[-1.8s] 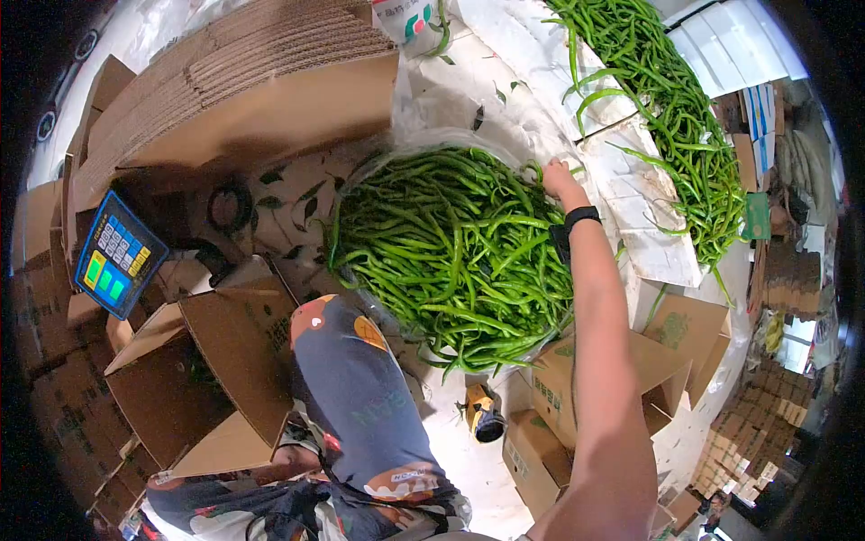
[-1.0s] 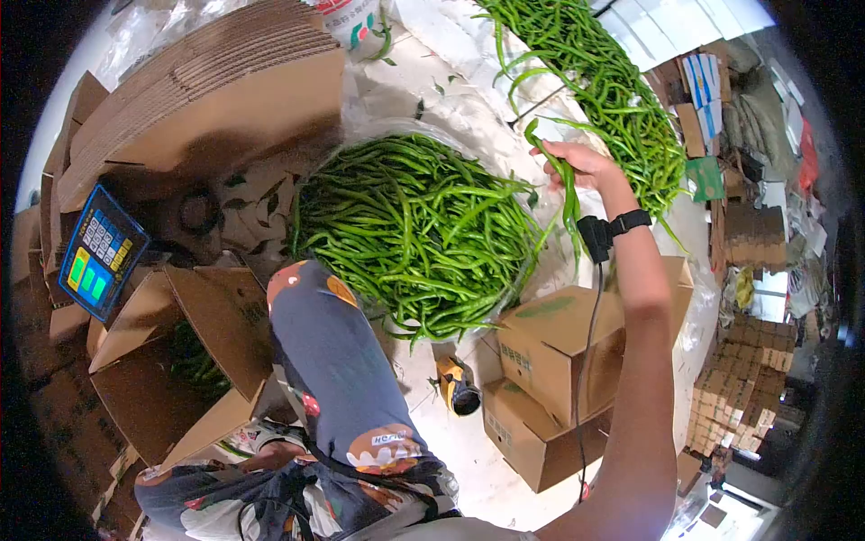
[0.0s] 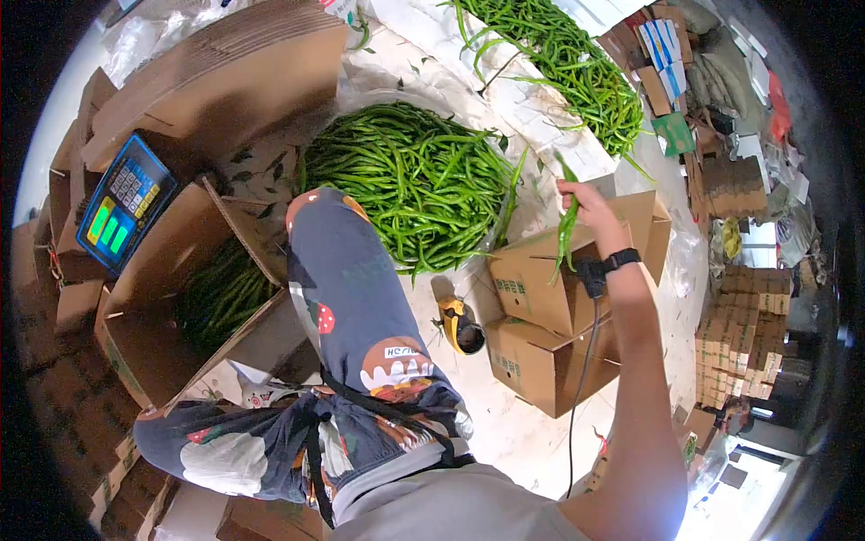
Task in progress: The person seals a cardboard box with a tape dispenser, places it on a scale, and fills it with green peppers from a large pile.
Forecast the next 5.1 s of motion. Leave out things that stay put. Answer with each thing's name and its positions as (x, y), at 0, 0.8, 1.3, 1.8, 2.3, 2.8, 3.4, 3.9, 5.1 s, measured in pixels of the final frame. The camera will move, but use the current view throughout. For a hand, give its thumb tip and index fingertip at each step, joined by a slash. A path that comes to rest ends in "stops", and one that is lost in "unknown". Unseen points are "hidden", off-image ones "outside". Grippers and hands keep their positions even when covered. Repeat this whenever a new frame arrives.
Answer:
bunch of thick green peppers: (568, 175) (560, 150) (375, 241) (354, 244) (372, 245) (325, 273) (322, 244) (351, 244) (323, 265)
single green pepper: hidden (525, 201) (517, 223) (513, 235) (520, 244) hidden hidden hidden hidden

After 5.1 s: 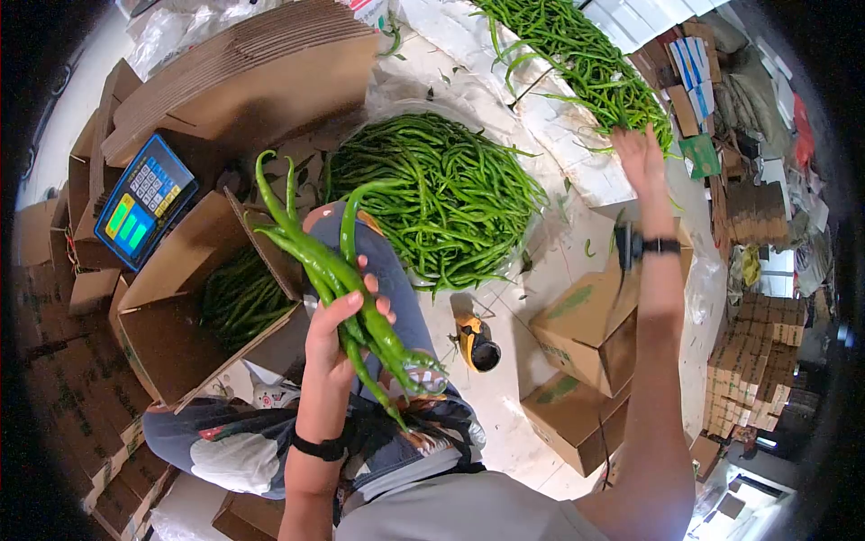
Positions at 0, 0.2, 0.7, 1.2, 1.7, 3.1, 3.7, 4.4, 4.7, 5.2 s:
bunch of thick green peppers: (345, 291) (330, 286) (312, 265) (313, 268) (298, 270) (278, 293) (162, 416) (149, 414) (154, 431) (144, 462)
bunch of slender green peppers: hidden hidden (502, 137) (508, 152) (532, 147) (505, 155) (490, 143) (150, 396) (128, 355) (220, 298)
left hand: (356, 296)/(361, 260) (353, 316)/(358, 275) (352, 302)/(351, 267) (349, 305)/(350, 272) (334, 304)/(335, 271) (317, 331)/(321, 287) (190, 444)/(171, 387) (154, 421)/(147, 383) (159, 436)/(151, 407) (152, 472)/(143, 447)
right hand: (617, 134)/(604, 134) (547, 132)/(546, 126) (510, 151)/(516, 147) (509, 163)/(516, 159) (529, 159)/(537, 158) (494, 170)/(500, 163) (494, 158)/(476, 146) (172, 406)/(175, 380) (160, 363)/(159, 342) (244, 297)/(237, 279)

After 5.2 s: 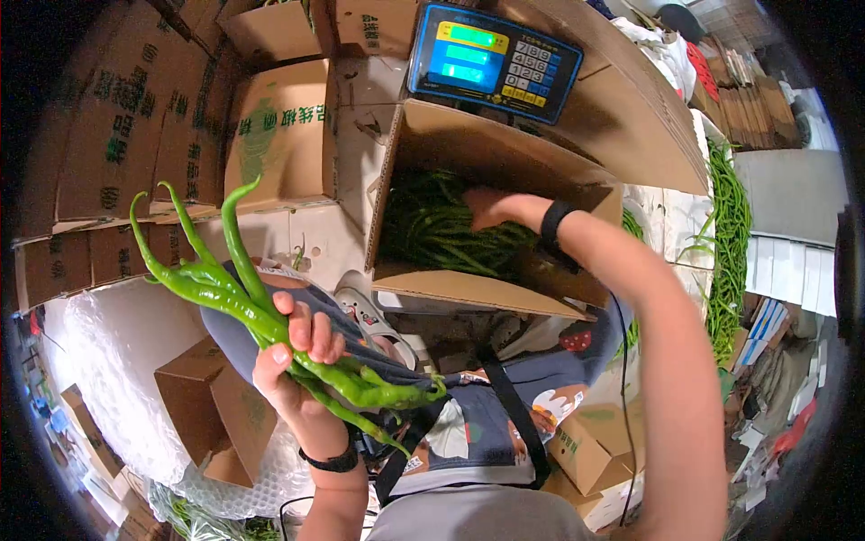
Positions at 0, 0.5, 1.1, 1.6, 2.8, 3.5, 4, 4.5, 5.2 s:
bunch of thick green peppers: (264, 322) (277, 313) (292, 306) (290, 307) (326, 286) (544, 228) (499, 222) (487, 232) (454, 241)
left hand: (279, 353)/(281, 296) (300, 324)/(301, 273) (307, 319)/(311, 270) (299, 328)/(311, 274) (353, 301)/(363, 260) (254, 368)/(272, 321) (260, 379)/(282, 351) (271, 367)/(291, 347) (269, 367)/(285, 353)
right hand: (475, 229)/(469, 204) (477, 199)/(471, 182) (495, 214)/(491, 191) (492, 195)/(495, 192) (437, 244)/(435, 233) (573, 263)/(557, 218) (486, 245)/(474, 227) (544, 243)/(545, 217) (498, 224)/(515, 214)

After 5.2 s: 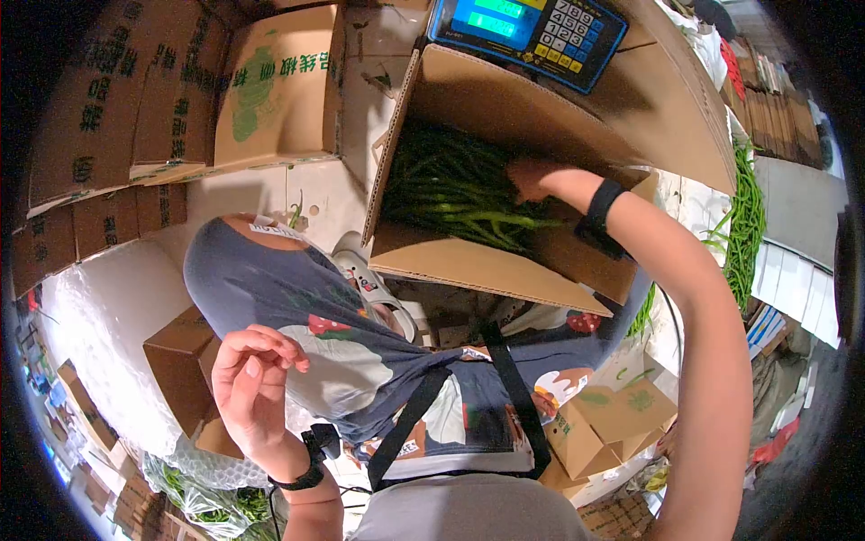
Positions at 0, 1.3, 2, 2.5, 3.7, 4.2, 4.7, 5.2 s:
left hand: (249, 365)/(269, 345) (234, 369)/(247, 355) (244, 364)/(257, 354) (285, 406)/(298, 395) (308, 413)/(321, 399) (326, 422)/(340, 412) (335, 410)/(348, 400) (429, 396)/(431, 388)
right hand: (514, 193)/(533, 184) (519, 240)/(519, 238) (507, 204)/(505, 199) (514, 200)/(509, 180) (527, 170)/(521, 164) (520, 160)/(522, 161) (532, 165)/(529, 164) (777, 278)/(774, 255)

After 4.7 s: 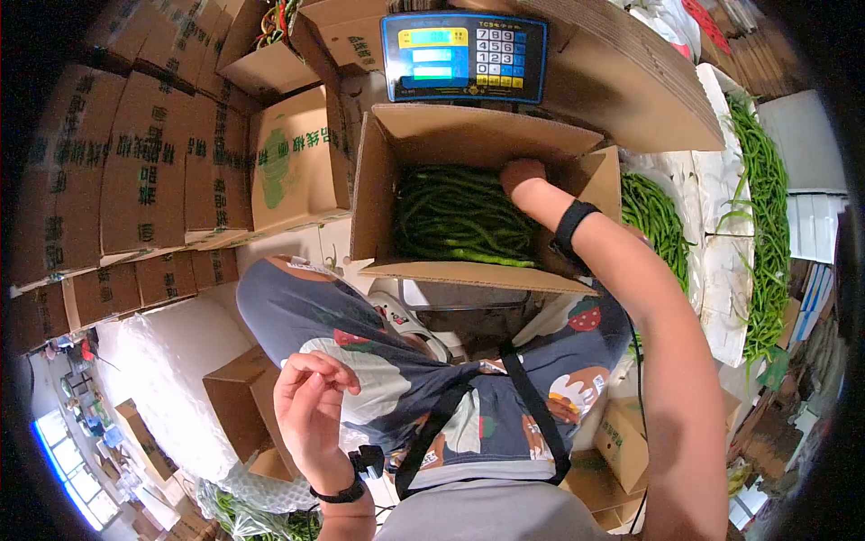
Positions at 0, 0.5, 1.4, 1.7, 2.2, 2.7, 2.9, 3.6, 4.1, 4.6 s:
glossy tapered green pepper: hidden hidden (660, 227) (670, 238) (685, 251) (739, 270) (726, 311) (686, 373) (687, 402) (639, 389)
long curved green pepper: hidden hidden (668, 228) (677, 240) (692, 253) (739, 324) (731, 358) (709, 385) (713, 407) (718, 412)
left hand: (315, 376)/(325, 369) (374, 363)/(380, 359) (569, 340)/(567, 335) (546, 343)/(547, 338) (456, 361)/(463, 353) (573, 360)/(579, 352) (674, 351)/(672, 329) (685, 327)/(689, 327) (688, 336)/(697, 333) (669, 328)/(684, 326)
right hand: (512, 184)/(512, 183) (765, 206)/(755, 183) (657, 239)/(662, 241) (676, 258)/(677, 258) (694, 279)/(695, 276) (736, 322)/(727, 305) (724, 359)/(718, 334) (715, 387)/(690, 357) (715, 414)/(702, 368) (716, 423)/(710, 371)

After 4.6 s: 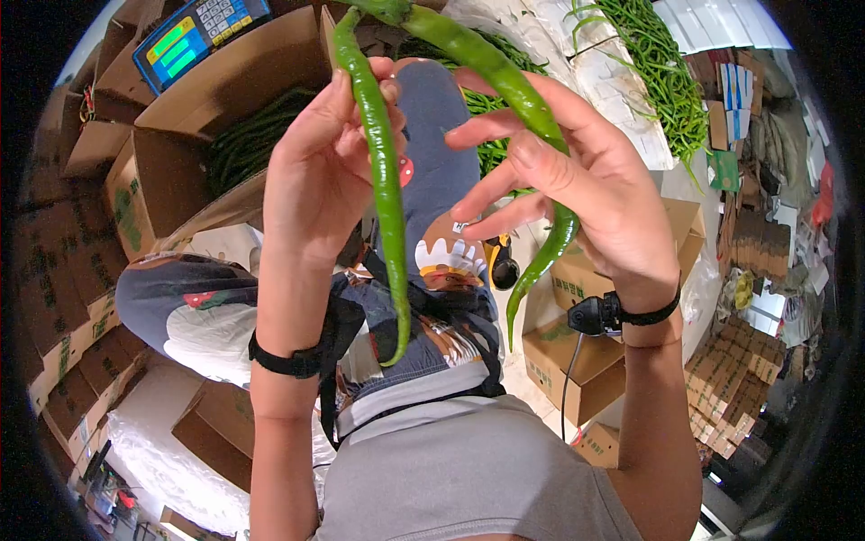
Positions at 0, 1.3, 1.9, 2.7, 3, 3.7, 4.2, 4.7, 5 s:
small handful of green peppers: hidden (488, 178) (488, 178) (488, 178) (488, 178) (488, 178) (488, 178) (486, 161) (485, 160)
left hand: (332, 75)/(384, 63) (303, 170)/(322, 165) (299, 163)/(318, 164) (289, 164)/(305, 163) (260, 177)/(276, 175) (277, 177)/(291, 175) (281, 178)/(296, 176) (284, 182)/(299, 180) (262, 190)/(278, 187)
right hand: (529, 127)/(474, 80) (514, 170)/(516, 160) (528, 102)/(542, 98) (486, 106)/(483, 101) (490, 100)/(490, 98) (561, 123)/(558, 114) (504, 192)/(504, 173) (488, 176)/(500, 145) (495, 167)/(502, 153)

